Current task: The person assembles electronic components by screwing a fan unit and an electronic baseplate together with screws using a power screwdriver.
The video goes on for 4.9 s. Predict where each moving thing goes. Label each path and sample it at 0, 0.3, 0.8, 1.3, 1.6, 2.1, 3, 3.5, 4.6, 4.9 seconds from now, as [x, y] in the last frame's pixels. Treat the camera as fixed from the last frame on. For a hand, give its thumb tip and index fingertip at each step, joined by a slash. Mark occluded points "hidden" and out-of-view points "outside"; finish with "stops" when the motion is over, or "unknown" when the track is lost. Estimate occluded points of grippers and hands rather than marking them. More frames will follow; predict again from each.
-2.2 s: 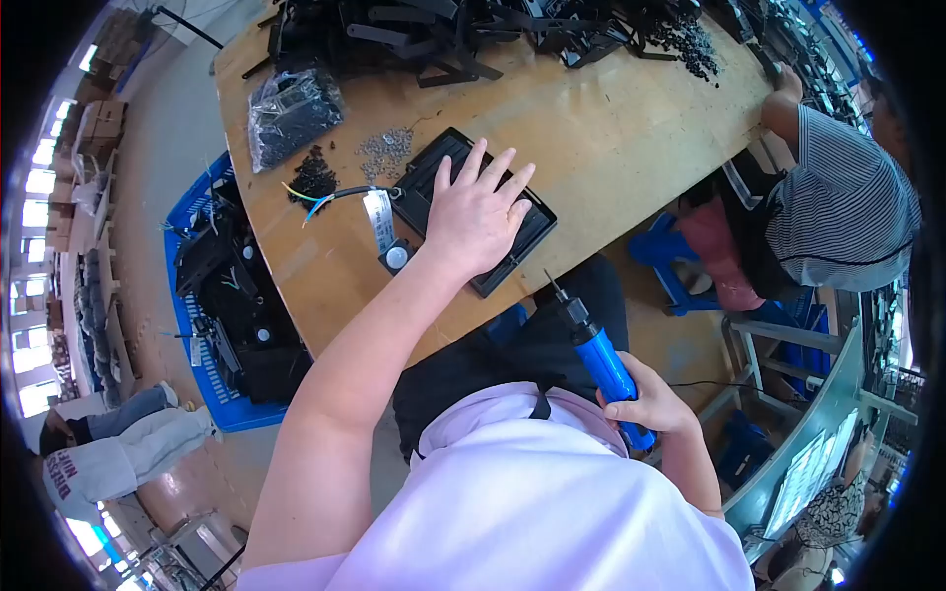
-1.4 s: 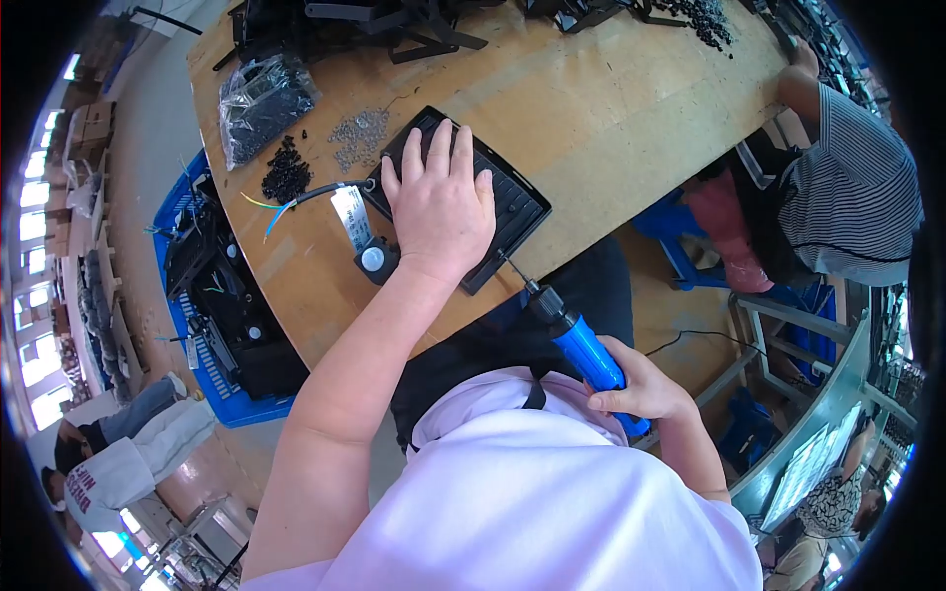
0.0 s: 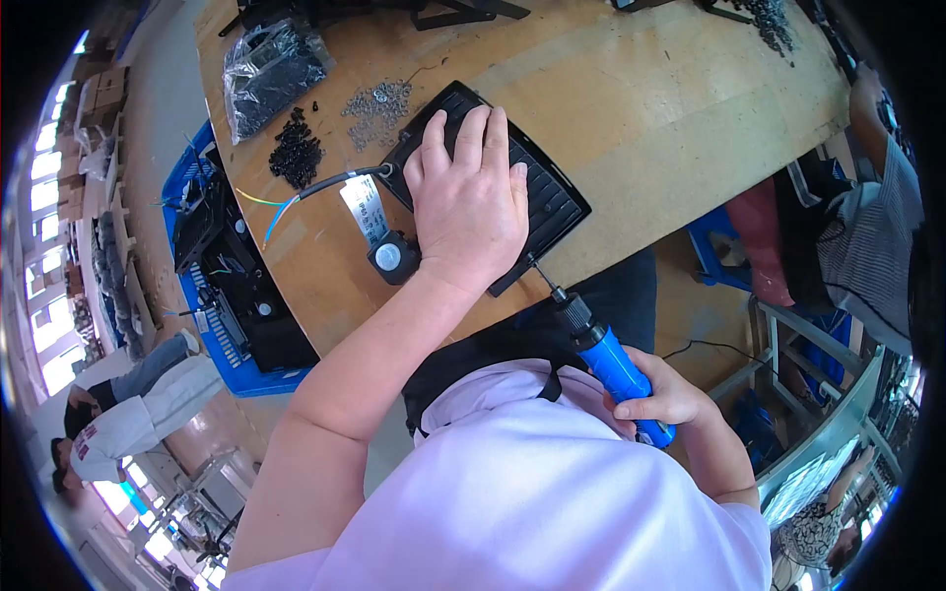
blue power screwdriver: [610, 362] [613, 358] [623, 358] [645, 390] [653, 387] [647, 383] [582, 368] [566, 363] [555, 366] [555, 365]
black finned housing with sensor and cable: [488, 188] [489, 185] [491, 196] [494, 205] [476, 213] [363, 258] [290, 343] [269, 357] [283, 364] [308, 333]
left hand: [512, 169]/[495, 113] [512, 168]/[494, 112] [515, 169]/[521, 119] [531, 209]/[549, 159] [518, 220]/[525, 164] [366, 208]/[348, 162] [224, 296]/[245, 299] [201, 333]/[216, 317] [210, 331]/[235, 320] [262, 293]/[278, 283]
right hand: [612, 415]/[598, 367] [629, 410]/[596, 371] [616, 427]/[637, 351] [624, 445]/[646, 385] [631, 440]/[652, 384] [622, 436]/[644, 379] [569, 419]/[588, 364] [553, 414]/[575, 353] [551, 423]/[563, 350] [547, 417]/[563, 359]

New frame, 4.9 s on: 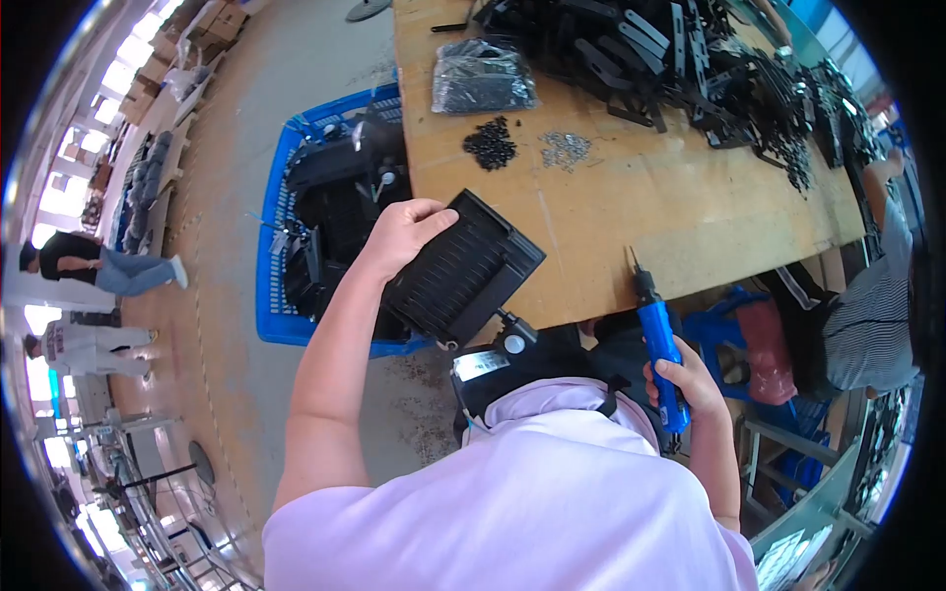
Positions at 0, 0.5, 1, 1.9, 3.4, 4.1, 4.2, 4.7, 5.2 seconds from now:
blue power screwdriver: [658, 337] [659, 339] [658, 336] [658, 336] [656, 336] [707, 330] [714, 326] [725, 330] [723, 332]
black finned housing with sensor and cable: [463, 269] [510, 268] [510, 271] [519, 269] [327, 271] [348, 232] [364, 209] hidden hidden
black finned housing with sensor and cable: hidden hidden hidden hidden hidden hidden hidden [820, 109] [782, 98]
left hand: [453, 213]/[452, 220] [500, 226]/[490, 222] [471, 268]/[452, 248] [518, 254]/[492, 202] [301, 298]/[294, 291] [332, 259]/[314, 241] [362, 217]/[350, 196] [778, 99]/[777, 110] [767, 85]/[768, 91]
right hand: [657, 365]/[653, 346] [656, 369]/[655, 349] [654, 367]/[653, 346] [653, 368]/[655, 347] [646, 365]/[652, 345] [703, 352]/[692, 343] [706, 347]/[699, 340] [721, 358]/[708, 340] [730, 358]/[706, 337]

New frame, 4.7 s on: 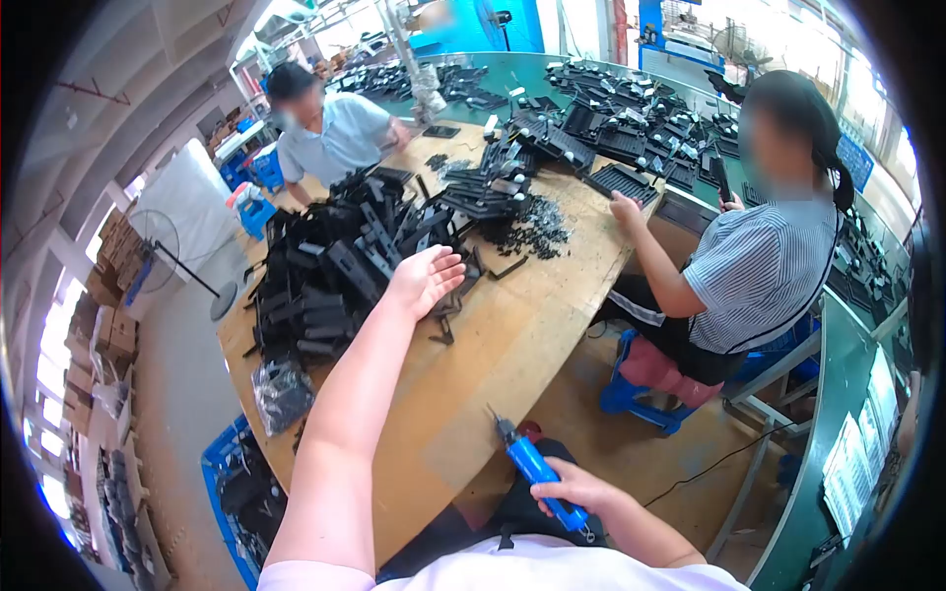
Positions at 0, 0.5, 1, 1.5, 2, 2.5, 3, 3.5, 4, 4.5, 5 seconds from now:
black finned housing with sensor and cable: [480, 197] [483, 198] [466, 196] [397, 212] [396, 449] [419, 453] [425, 438] stops
black U-shaped metal bracket: hidden hidden hidden hidden hidden hidden hidden hidden hidden [302, 329] [388, 474]
left hand: [435, 247]/[449, 250] [467, 201]/[474, 202] [438, 187]/[444, 188] [372, 205]/[378, 207] [381, 485]/[385, 474] [448, 479]/[459, 472] [454, 448]/[430, 414] [351, 311]/[341, 294] [312, 296]/[312, 292] [259, 345]/[264, 340] [360, 462]/[364, 461]

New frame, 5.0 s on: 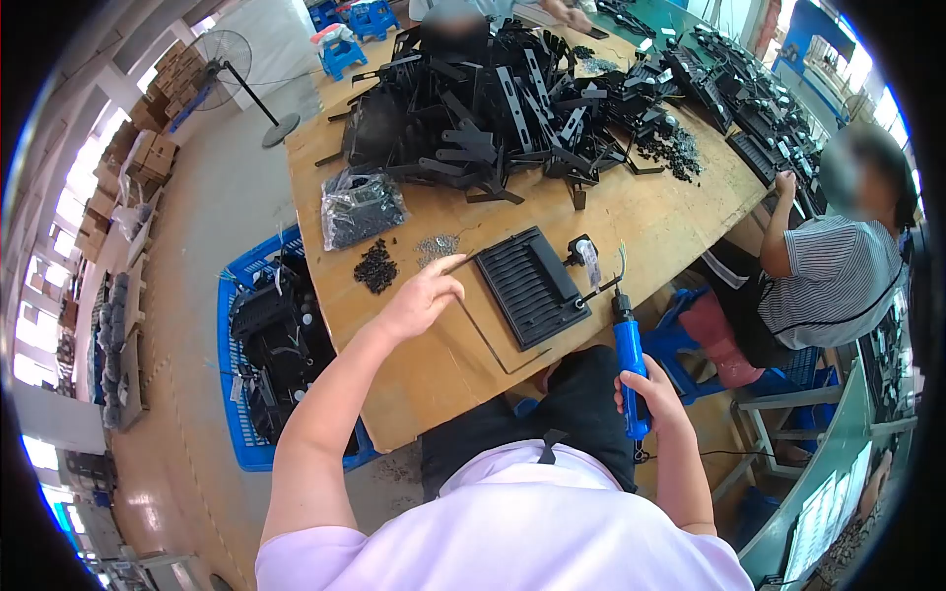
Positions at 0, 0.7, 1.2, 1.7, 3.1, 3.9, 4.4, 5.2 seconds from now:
blue power screwdriver: [630, 355] [626, 355] [626, 354] [626, 353] [606, 375] [654, 402] [602, 419] [618, 425]
black U-shaped metal bracket: [476, 324] [491, 301] [490, 300] [500, 301] [487, 312] stops
small black screw: hidden hidden hidden hidden hidden hidden [550, 326] [570, 334]
left hand: [452, 300]/[458, 300] [474, 265]/[470, 258] [474, 251]/[471, 252] [521, 250]/[513, 231] [397, 241]/[384, 238] [498, 292]/[507, 285] [537, 319]/[546, 312] [528, 371]/[526, 315]
right hand: [622, 376]/[623, 360] [620, 377]/[621, 362] [619, 375]/[621, 361] [616, 381]/[619, 359] [606, 399]/[606, 380] [638, 454]/[643, 395] [598, 474]/[600, 414] [613, 473]/[610, 428]

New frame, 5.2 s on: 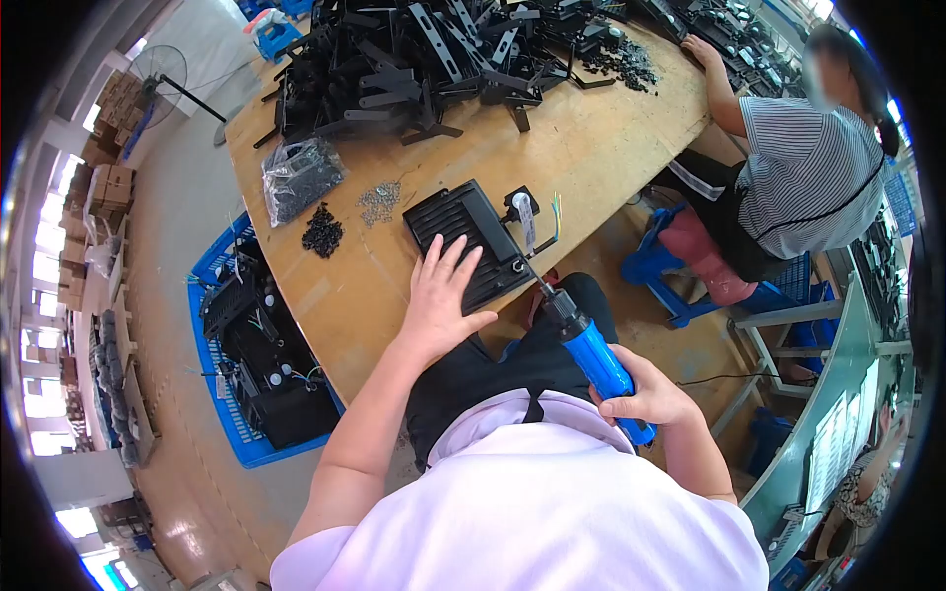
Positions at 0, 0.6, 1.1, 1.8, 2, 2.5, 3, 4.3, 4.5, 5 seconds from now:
blue power screwdriver: [596, 358] [600, 356] [592, 354] [589, 352] [590, 352] [582, 348] stops
black U-shaped metal bracket: [429, 264] [429, 264] [429, 264] [429, 264] [429, 264] [429, 264] [441, 243] stops
left hand: [490, 310]/[476, 249] [398, 208]/[395, 202] [376, 192]/[374, 190] [385, 196]/[390, 194] [459, 235]/[464, 230] [509, 261]/[510, 257] [509, 262]/[509, 259] [515, 271]/[517, 264] [516, 269]/[520, 260] [508, 274]/[514, 264]
right hand: [597, 414]/[588, 361] [598, 400]/[595, 355] [591, 399]/[591, 356] [587, 396]/[585, 353] [586, 392]/[588, 352] [581, 388]/[580, 347] [580, 388]/[576, 350] stops

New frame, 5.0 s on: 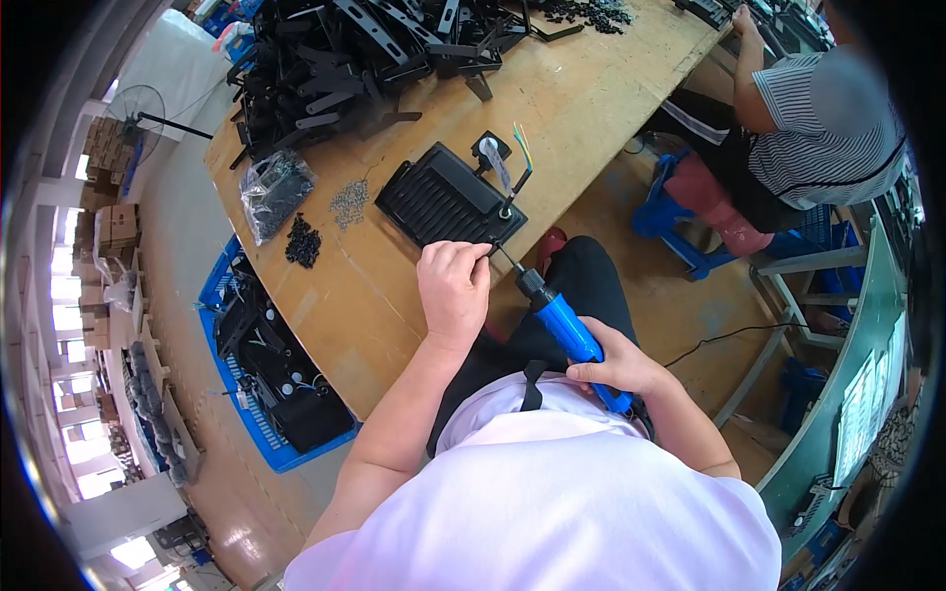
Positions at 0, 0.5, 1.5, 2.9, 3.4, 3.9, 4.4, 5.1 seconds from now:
blue power screwdriver: [569, 329] [569, 330] [568, 331] [569, 323] [566, 318] [570, 313] [570, 319] [646, 316]
black finned housing with sensor and cable: [452, 207] [452, 207] [452, 207] [450, 210] [450, 210] [450, 209] [447, 207] [444, 248]
black U-shaped metal bracket: [409, 239] [408, 240] [408, 239] [397, 234] [397, 233] [398, 233] [399, 233] [391, 256]
left hand: [481, 260]/[485, 249] [478, 260]/[483, 251] [479, 259]/[482, 250] [474, 184]/[458, 157] [475, 186]/[456, 157] [477, 183]/[458, 156] [477, 182]/[455, 153] [482, 304]/[473, 302]
right hand: [566, 375]/[564, 330] [566, 375]/[563, 332] [567, 375]/[563, 332] [570, 363]/[565, 331] [568, 357]/[566, 331] [585, 333]/[561, 327] [569, 365]/[569, 322] [633, 367]/[640, 319]

